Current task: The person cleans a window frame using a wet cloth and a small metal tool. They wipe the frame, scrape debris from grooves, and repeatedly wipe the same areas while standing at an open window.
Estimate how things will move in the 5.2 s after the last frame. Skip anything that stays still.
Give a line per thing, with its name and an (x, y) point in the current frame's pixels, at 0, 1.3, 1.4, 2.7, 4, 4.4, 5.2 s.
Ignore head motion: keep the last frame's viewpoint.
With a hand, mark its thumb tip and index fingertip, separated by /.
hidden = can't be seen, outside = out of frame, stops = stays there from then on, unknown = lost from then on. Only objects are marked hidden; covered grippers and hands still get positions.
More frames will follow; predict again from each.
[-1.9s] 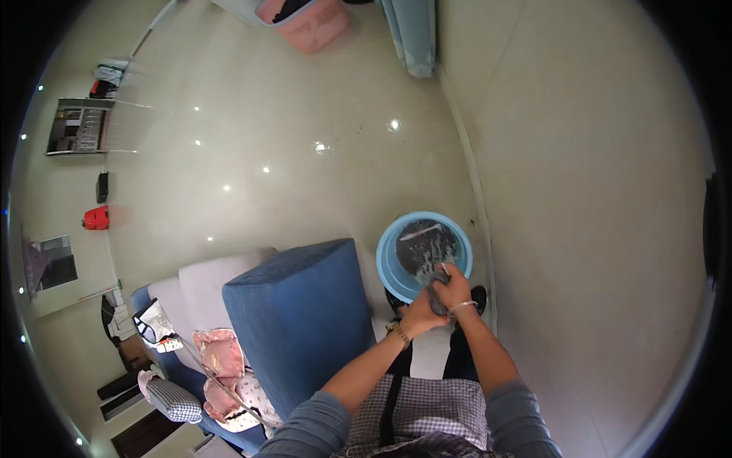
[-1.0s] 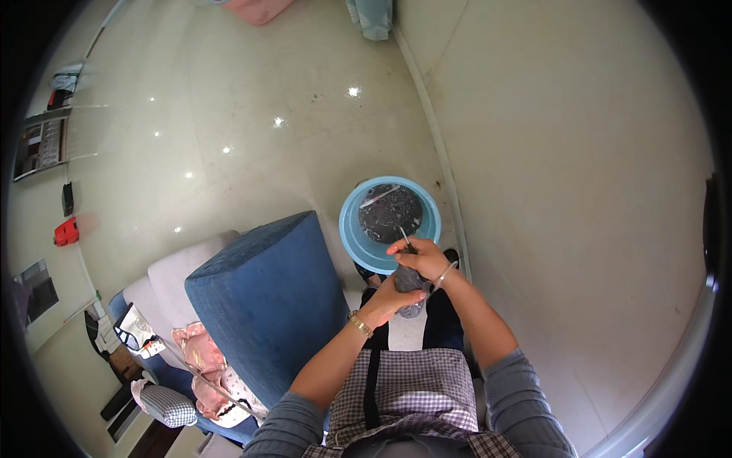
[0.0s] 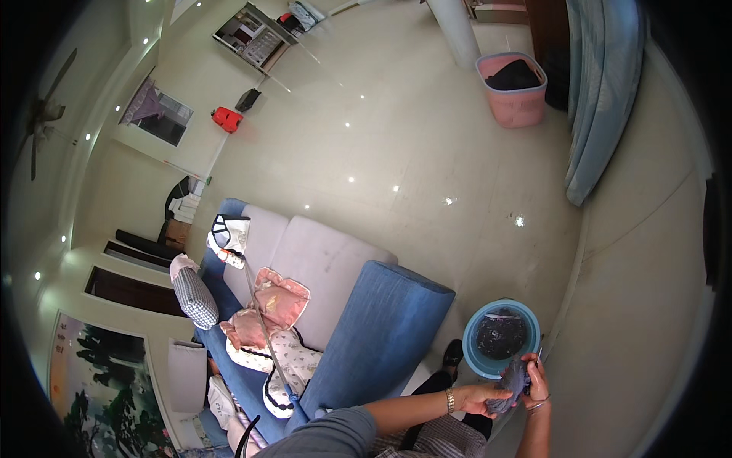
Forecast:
gray cleaning cloth: (510, 384) (505, 400) (503, 416) outside hidden hidden outside
small black-handled screwdriver: (538, 358) hidden hidden outside outside outside outside
left hand: (509, 394)/(515, 393) (483, 428)/(501, 392) (480, 440)/(499, 407) outside unknown
right hand: (529, 363)/(524, 359) (493, 407)/(522, 394) (493, 424)/(517, 407) outside outside outside outside

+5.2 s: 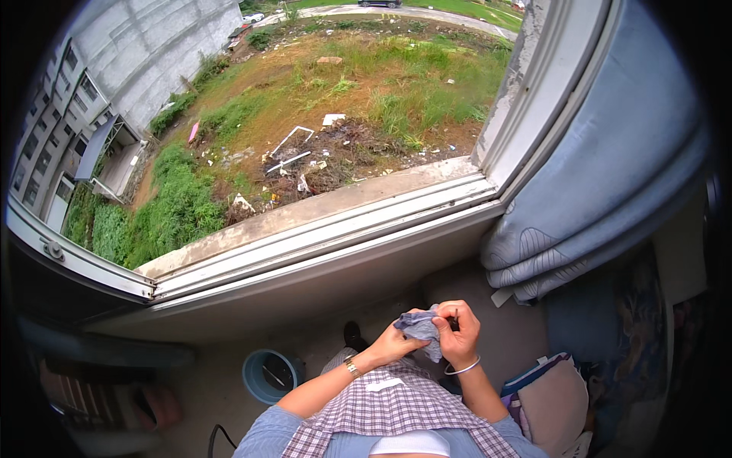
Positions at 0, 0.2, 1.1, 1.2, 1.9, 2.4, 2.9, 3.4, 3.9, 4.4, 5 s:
gray cleaning cloth: (422, 327) (420, 306) (461, 281) (477, 264) (388, 291) (249, 323) (207, 333) (230, 303) (362, 285) (380, 274) (380, 277)
small black-handled screwdriver: (453, 323) (463, 329) hidden hidden (431, 269) (267, 316) (234, 320) (231, 327) (415, 267) (497, 182) (501, 194)
left hand: (429, 344)/(431, 316) (424, 313)/(427, 299) (423, 315)/(422, 295) (441, 300)/(441, 279) (359, 326)/(350, 312) (240, 343)/(234, 338) (208, 343)/(177, 340) (252, 359)/(249, 307) (348, 295)/(366, 281) (387, 299)/(385, 289) (381, 302)/(364, 294)
right hand: (432, 315)/(441, 315) (440, 326)/(453, 317) (492, 262)/(496, 258) (508, 242)/(510, 233) (421, 260)/(423, 261) (271, 305)/(261, 307) (226, 320)/(220, 316) (221, 323)/(216, 311) (397, 277)/(403, 251) (519, 195)/(501, 177) (507, 208)/(509, 210)

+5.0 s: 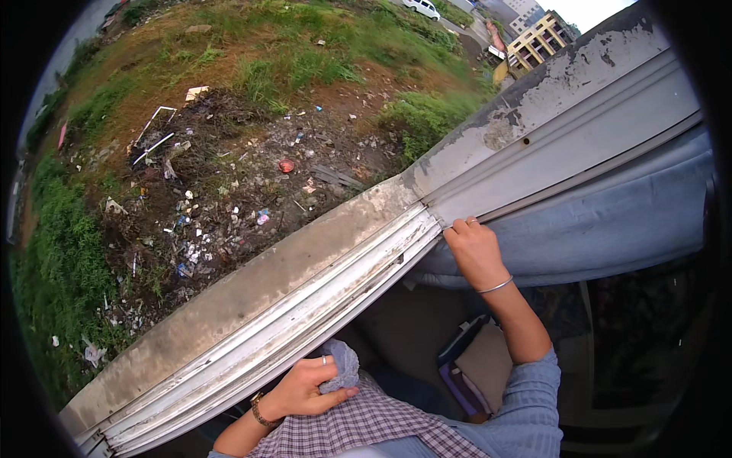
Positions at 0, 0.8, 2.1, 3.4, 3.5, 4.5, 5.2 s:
gray cleaning cloth: (342, 365) (343, 365) (346, 367) (307, 386) (307, 387) (309, 387) (304, 391)
small black-handled screwdriver: (444, 226) (425, 242) (407, 251) (338, 274) (362, 263) (322, 345) (307, 302)
left hand: (359, 396)/(334, 390) (353, 395)/(343, 386) (363, 394)/(357, 379) (327, 413)/(319, 402) (327, 414)/(319, 401) (329, 411)/(324, 400) (327, 414)/(317, 406)
right hand: (452, 242)/(454, 244) (438, 245)/(434, 246) (401, 258)/(411, 250) (337, 285)/(328, 278) (364, 274)/(355, 268) (328, 328)/(326, 322) (316, 314)/(300, 310)

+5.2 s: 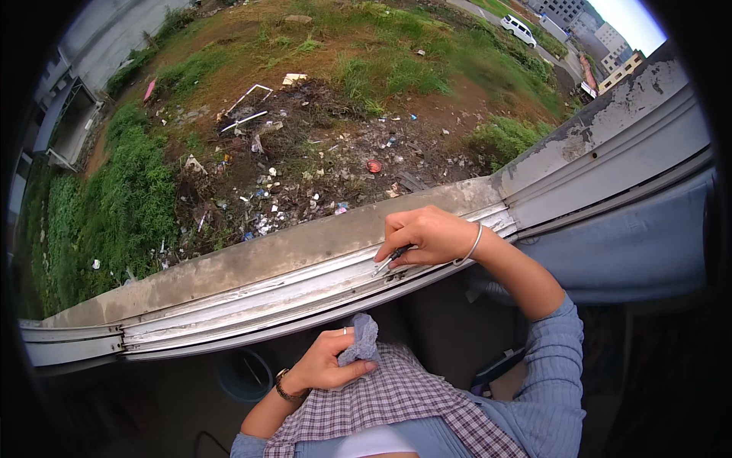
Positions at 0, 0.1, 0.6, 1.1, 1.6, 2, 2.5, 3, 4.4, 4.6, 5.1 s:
gray cleaning cloth: (361, 339) (365, 341) (358, 321) (451, 291) (463, 271) (378, 310) (230, 365) (164, 390) (464, 301) (476, 296) (417, 325)
small black-handled screwdriver: (392, 256) (391, 273) (439, 235) (518, 287) (491, 255) (432, 286) (261, 352) (147, 373) (496, 285) (484, 255) (417, 276)
left hand: (374, 368)/(368, 357) (376, 371)/(371, 359) (366, 337)/(374, 293) (437, 344)/(450, 294) (433, 310)/(436, 292) (336, 353)/(340, 334) (227, 401)/(222, 387) (187, 415)/(175, 404) (436, 334)/(452, 306) (471, 313)/(482, 291) (389, 342)/(412, 324)
right hand: (397, 269)/(384, 262) (398, 282)/(387, 275) (418, 244)/(410, 230) (508, 271)/(507, 265) (501, 246)/(499, 236) (440, 272)/(439, 262) (270, 333)/(258, 323) (152, 356)/(141, 351) (485, 278)/(491, 261) (489, 256)/(487, 243) (424, 276)/(421, 272)

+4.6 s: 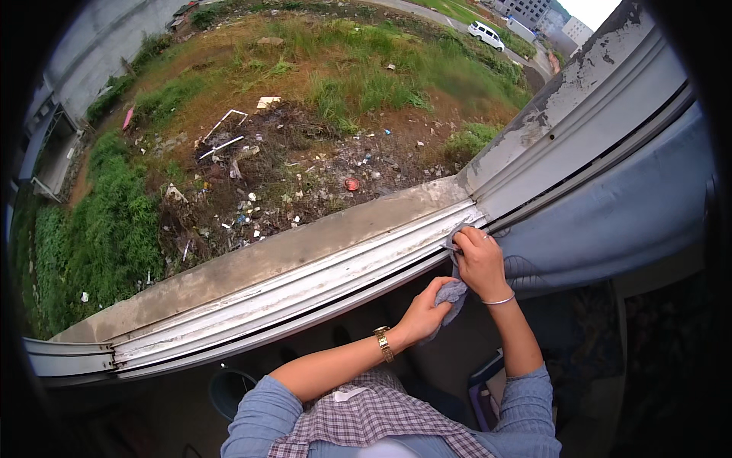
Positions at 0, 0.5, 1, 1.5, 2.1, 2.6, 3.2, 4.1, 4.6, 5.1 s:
gray cleaning cloth: (452, 291) (393, 322) (202, 391) (168, 397) (168, 400) (179, 393) (180, 381) (178, 386) (171, 385) (164, 377)
small black-handled screwdriver: (455, 250) (388, 275) (173, 378) (140, 379) (140, 376) (162, 362) (149, 355) (139, 360) (160, 350) (155, 350)
left hand: (450, 308)/(458, 286) (369, 343)/(389, 323) (215, 398)/(212, 386) (179, 404)/(172, 392) (176, 409)/(169, 395) (185, 409)/(180, 396) (193, 402)/(189, 387) (187, 401)/(183, 389) (175, 398)/(160, 377) (169, 389)/(161, 378)
right hand: (460, 250)/(456, 237) (395, 274)/(392, 270) (174, 366)/(171, 359) (140, 370)/(133, 366) (143, 372)/(135, 368) (169, 358)/(155, 355) (156, 350)/(145, 348) (147, 356)/(139, 355) (161, 364)/(154, 341) (169, 360)/(165, 359)

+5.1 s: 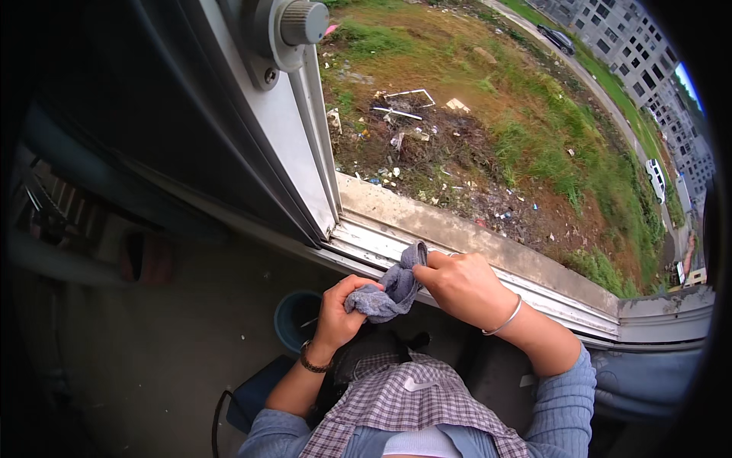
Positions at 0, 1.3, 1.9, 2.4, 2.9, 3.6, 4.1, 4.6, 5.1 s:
gray cleaning cloth: (392, 291) (344, 282) (340, 273) (445, 313) (353, 287) (373, 277) (475, 312) (467, 311) (457, 302)
small black-handled screwdriver: (421, 266) (360, 232) (345, 225) (478, 282) (365, 251) (443, 272) (488, 283) (461, 281) (448, 273)
left hand: (370, 301)/(378, 288) (340, 295)/(344, 282) (340, 286)/(337, 269) (424, 336)/(437, 321) (342, 305)/(347, 293) (362, 298)/(371, 280) (455, 339)/(475, 322) (458, 333)/(471, 317) (450, 327)/(465, 311)
right hand: (432, 284)/(429, 281) (361, 260)/(363, 252) (356, 249)/(356, 242) (474, 309)/(473, 304) (370, 256)/(374, 253) (380, 247)/(377, 240) (495, 294)/(488, 289) (474, 288)/(466, 281) (464, 283)/(456, 276)

